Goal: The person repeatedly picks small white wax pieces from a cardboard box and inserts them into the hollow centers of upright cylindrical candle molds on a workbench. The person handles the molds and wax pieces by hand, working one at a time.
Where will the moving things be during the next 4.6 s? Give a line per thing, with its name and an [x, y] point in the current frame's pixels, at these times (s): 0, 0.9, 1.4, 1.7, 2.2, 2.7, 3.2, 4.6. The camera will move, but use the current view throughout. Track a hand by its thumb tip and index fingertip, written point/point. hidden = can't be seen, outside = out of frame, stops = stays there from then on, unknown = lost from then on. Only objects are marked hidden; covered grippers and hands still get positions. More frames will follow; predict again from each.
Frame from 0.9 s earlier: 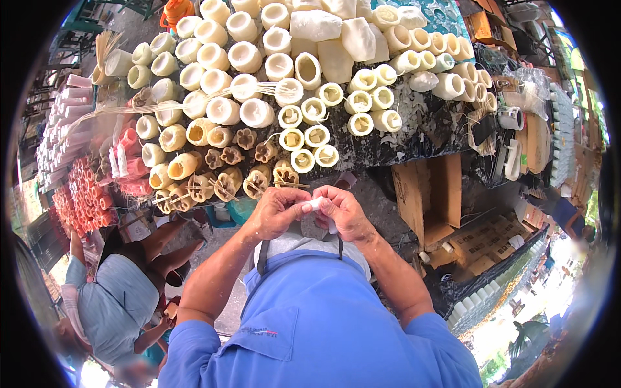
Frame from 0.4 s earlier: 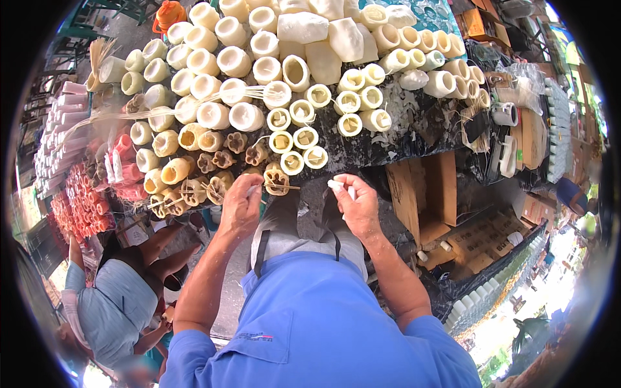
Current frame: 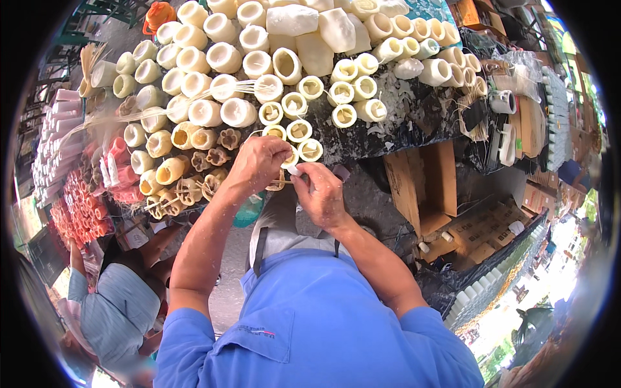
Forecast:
small white wax pieces: [294, 170] hidden hidden [298, 168] [327, 189] [311, 181] [312, 196] hidden
left hand: [288, 154]/[287, 151] [282, 152]/[278, 152] [282, 162]/[282, 166] [281, 169]/[284, 172] [283, 175]/[285, 177] [293, 188]/[284, 175] [294, 199]/[296, 199] [283, 163]/[282, 159]
right hand: [297, 179]/[300, 170] [291, 175]/[291, 167] [277, 186]/[281, 174] [297, 174]/[301, 166] [325, 178]/[315, 172] [309, 184]/[308, 174] [311, 195]/[306, 187] [293, 163]/[295, 161]

